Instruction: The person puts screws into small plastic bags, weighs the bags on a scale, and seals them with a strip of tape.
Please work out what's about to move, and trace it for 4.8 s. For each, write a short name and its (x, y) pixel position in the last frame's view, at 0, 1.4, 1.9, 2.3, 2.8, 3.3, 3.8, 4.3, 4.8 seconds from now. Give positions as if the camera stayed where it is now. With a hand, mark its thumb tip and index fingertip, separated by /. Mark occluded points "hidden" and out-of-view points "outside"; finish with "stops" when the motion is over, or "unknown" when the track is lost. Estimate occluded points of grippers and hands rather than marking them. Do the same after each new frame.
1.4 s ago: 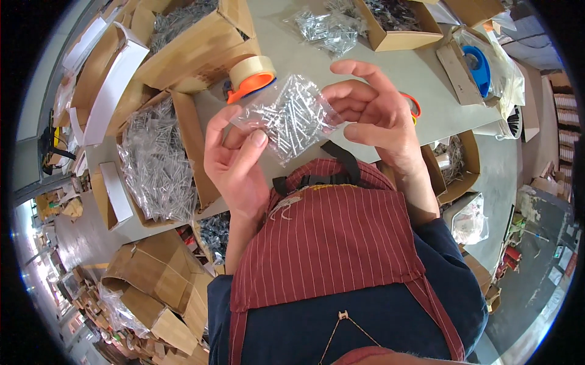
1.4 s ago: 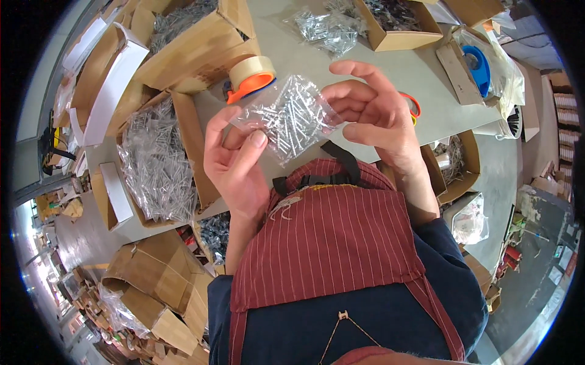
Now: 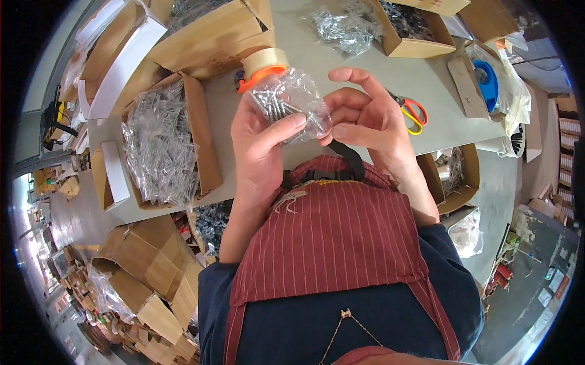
small clear plastic bag of screws: (290, 106) (302, 94) (303, 95) (302, 94) (301, 98) (301, 101) (304, 100) (307, 103) (316, 105)
left hand: (300, 117)/(279, 80) (305, 119)/(289, 79) (302, 120)/(286, 79) (308, 119)/(287, 81) (307, 120)/(285, 83) (311, 120)/(285, 85) (316, 123)/(293, 91) (316, 125)/(295, 92) (317, 125)/(304, 91)
right hand: (338, 125)/(335, 74) (351, 117)/(344, 82) (354, 123)/(349, 83) (346, 113)/(347, 85) (338, 124)/(334, 92) (337, 127)/(339, 91) (341, 123)/(342, 86) (338, 122)/(333, 93) (340, 120)/(340, 87)

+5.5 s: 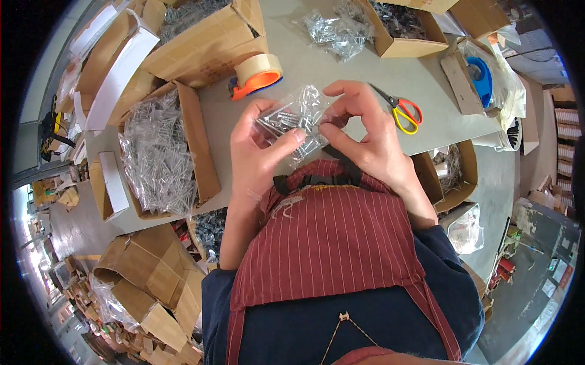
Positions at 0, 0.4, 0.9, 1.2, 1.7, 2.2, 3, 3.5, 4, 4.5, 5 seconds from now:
small clear plastic bag of screws: (297, 121) (299, 124) (299, 125) (296, 125) (302, 137) (300, 127) (307, 135) (311, 136) (308, 137) (300, 138) (307, 147)
left hand: (302, 131)/(283, 107) (302, 132)/(285, 108) (301, 132)/(282, 106) (297, 134)/(280, 110) (309, 146)/(293, 113) (308, 136)/(291, 107) (315, 138)/(298, 112) (319, 139)/(302, 115) (318, 136)/(298, 115) (311, 140)/(290, 117) (318, 158)/(292, 128)
right hand: (328, 129)/(330, 93) (328, 128)/(346, 103) (329, 129)/(337, 104) (327, 128)/(340, 100) (336, 140)/(331, 101) (333, 133)/(336, 100) (343, 141)/(335, 105) (339, 131)/(333, 103) (333, 132)/(335, 101) (330, 134)/(333, 102) (339, 151)/(346, 106)

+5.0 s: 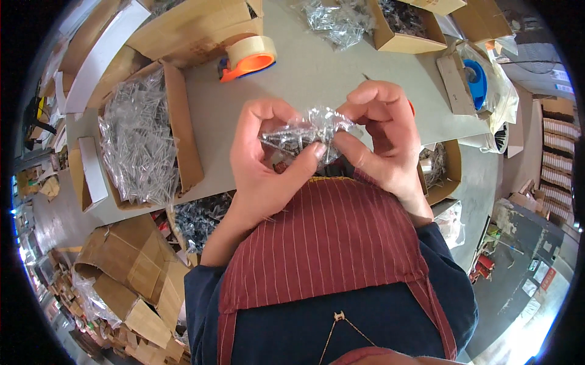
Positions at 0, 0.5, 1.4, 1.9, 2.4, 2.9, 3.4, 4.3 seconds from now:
left hand: (317, 148)/(291, 114) (318, 154)/(296, 120) (313, 133)/(295, 103) (316, 134)/(296, 104) (317, 134)/(298, 105) (313, 133)/(300, 106) (310, 133)/(302, 107) (317, 134)/(302, 105)
right hand: (340, 141)/(351, 95) (341, 150)/(352, 101) (342, 146)/(333, 91) (341, 141)/(332, 92) (338, 145)/(329, 96) (339, 143)/(332, 96) (343, 143)/(332, 100) (339, 128)/(333, 101)

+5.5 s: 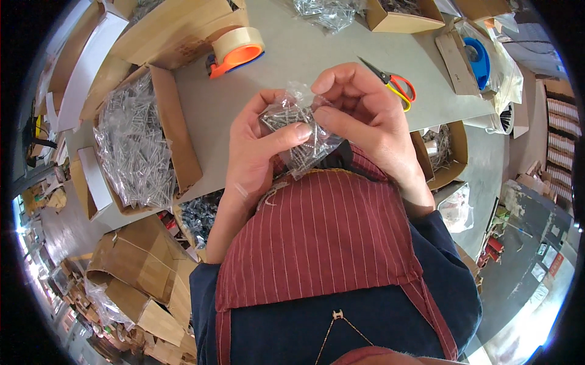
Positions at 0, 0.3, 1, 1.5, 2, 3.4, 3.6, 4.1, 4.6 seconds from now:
small clear plastic bag of screws: (300, 128) (298, 122) (309, 119) (316, 121) (319, 122) (328, 126) (326, 131) (328, 143) (329, 140)
left hand: (308, 128)/(293, 98) (306, 122)/(291, 95) (306, 111)/(306, 98) (313, 112)/(314, 101) (319, 114)/(319, 106) (325, 114)/(322, 112) (323, 121)/(314, 123) (331, 136)/(318, 132) (326, 138)/(324, 128)
right hand: (323, 114)/(321, 91) (327, 124)/(321, 86) (331, 110)/(332, 85) (332, 111)/(333, 109) (332, 108)/(340, 96) (337, 105)/(326, 104) (363, 85)/(349, 84) (327, 124)/(329, 115) (332, 115)/(327, 103)

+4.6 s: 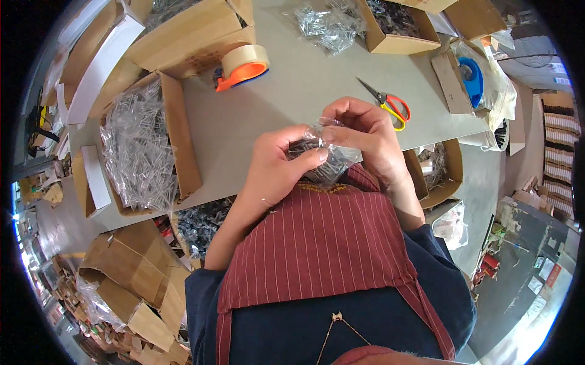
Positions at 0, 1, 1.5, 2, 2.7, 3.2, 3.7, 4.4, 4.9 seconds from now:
small clear plastic bag of screws: (325, 155) (328, 166) (324, 160) (308, 160) (305, 147) (312, 154) (312, 155) (158, 190) (117, 188)
silver screw: hidden (330, 138) hidden hidden (311, 118) (320, 125) (336, 62) (203, 74) (137, 99)
left hand: (323, 154)/(321, 144) (330, 159)/(323, 151) (328, 153)/(324, 145) (314, 149)/(314, 140) (306, 141)/(298, 134) (312, 150)/(312, 142) (314, 149)/(308, 141) (151, 194)/(151, 185) (111, 203)/(110, 198)
right hand: (329, 133)/(325, 121) (337, 147)/(336, 127) (340, 138)/(338, 126) (335, 160)/(325, 142) (305, 130)/(308, 117) (318, 142)/(320, 126) (354, 62)/(338, 48) (217, 72)/(197, 59) (145, 99)/(133, 81)

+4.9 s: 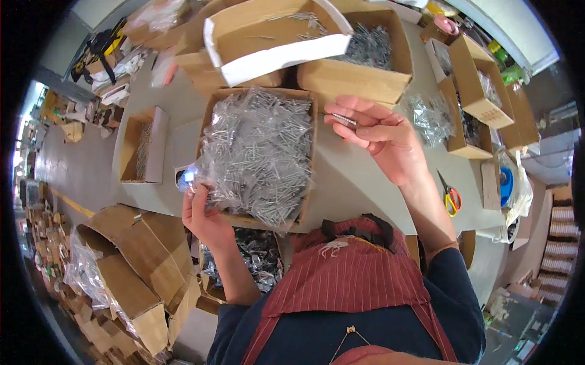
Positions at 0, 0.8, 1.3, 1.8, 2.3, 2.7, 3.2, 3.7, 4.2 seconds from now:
small clear plastic bag of screws: (216, 179) (232, 178) (234, 183) (231, 189) (225, 190) (217, 200) (240, 218) (254, 219) (266, 214)
left hand: (199, 189)/(200, 184) (228, 183)/(225, 181) (228, 184)/(224, 181) (223, 185)/(222, 182) (216, 182)/(215, 179) (210, 204)/(207, 197) (220, 217)/(218, 210) (221, 222)/(239, 209) (221, 224)/(248, 203)
right hand: (362, 130)/(343, 100) (143, 124)/(141, 119) (266, 60)/(253, 58) (298, 49)/(297, 46) (309, 37)/(314, 35) (300, 33)/(299, 33) (308, 37)/(304, 35) (314, 33)/(302, 30) (319, 21)/(307, 18)

